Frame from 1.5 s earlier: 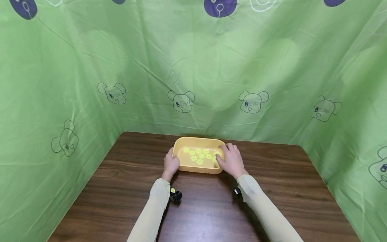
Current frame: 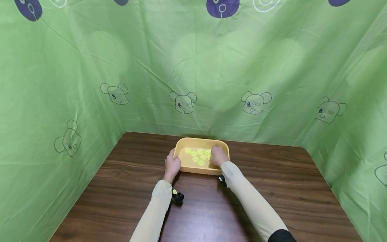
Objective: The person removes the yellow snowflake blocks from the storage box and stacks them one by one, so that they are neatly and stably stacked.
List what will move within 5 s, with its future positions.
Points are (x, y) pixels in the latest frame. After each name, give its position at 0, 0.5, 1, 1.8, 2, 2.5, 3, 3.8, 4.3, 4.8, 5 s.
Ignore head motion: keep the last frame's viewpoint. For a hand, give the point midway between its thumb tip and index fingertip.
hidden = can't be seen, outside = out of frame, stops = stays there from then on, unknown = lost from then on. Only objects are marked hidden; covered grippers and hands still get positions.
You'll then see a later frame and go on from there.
yellow snowflake block: (209, 157) (209, 157) (213, 148) (241, 159) (241, 161) (240, 163) (240, 163) hidden hidden (240, 163) (240, 163)
right hand: (213, 158) (211, 158) (213, 149) (242, 157) (242, 160) (239, 163) (239, 164) (238, 159) (215, 149) (200, 165) (200, 165)

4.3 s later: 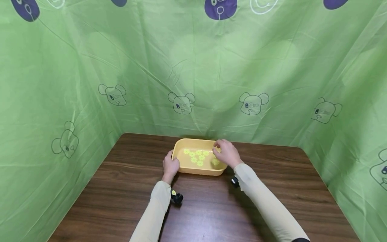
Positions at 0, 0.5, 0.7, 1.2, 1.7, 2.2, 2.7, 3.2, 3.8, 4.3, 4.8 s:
yellow snowflake block: (200, 163) (200, 163) (200, 163) (200, 163) (200, 162) (200, 162) (200, 162) (210, 150) (230, 151) (238, 159) (238, 163)
right hand: (213, 149) (198, 165) (199, 165) (199, 165) (200, 165) (200, 165) (201, 164) (210, 151) (232, 151) (240, 159) (239, 161)

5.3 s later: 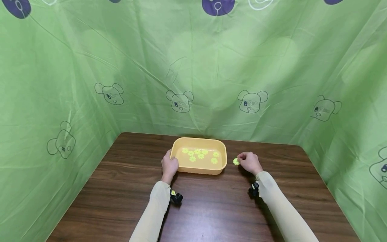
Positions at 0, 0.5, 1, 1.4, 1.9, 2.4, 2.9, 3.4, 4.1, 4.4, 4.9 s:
right hand: (239, 160) (236, 161) (236, 161) (236, 161) (236, 161) (226, 146) (208, 154) (214, 160) (213, 162) (212, 162) (209, 162)

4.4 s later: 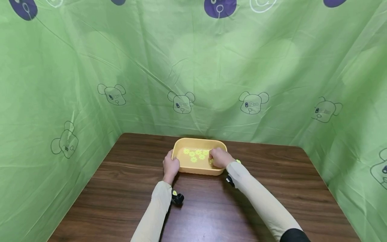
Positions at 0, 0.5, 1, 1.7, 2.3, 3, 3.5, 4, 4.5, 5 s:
yellow snowflake block: (211, 161) (211, 161) (210, 158) (232, 138) (235, 158) (237, 162) stops
right hand: (213, 162) (210, 162) (209, 157) (233, 137) (237, 156) (239, 161) (238, 162) stops

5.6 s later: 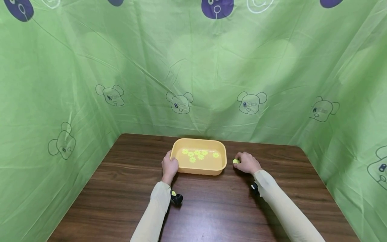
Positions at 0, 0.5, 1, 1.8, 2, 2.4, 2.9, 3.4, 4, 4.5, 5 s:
yellow snowflake block: (201, 157) (201, 157) (201, 157) (201, 157) (201, 157) (201, 158) (201, 158) (201, 157) (200, 156) (202, 154) (221, 139)
right hand: (235, 163) (229, 148) (207, 148) (199, 159) (199, 160) (200, 160) (200, 160) (200, 159) (200, 158) (201, 158) (220, 140)

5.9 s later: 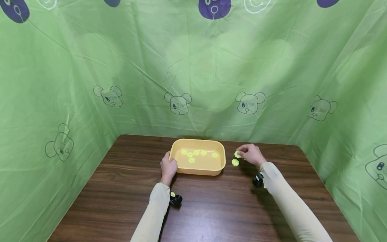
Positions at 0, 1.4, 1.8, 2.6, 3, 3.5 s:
yellow snowflake block: (238, 154) (235, 161) (236, 160) (236, 161) (235, 163) hidden
right hand: (237, 153) (236, 160) (234, 160) (234, 163) (227, 151) (200, 149)

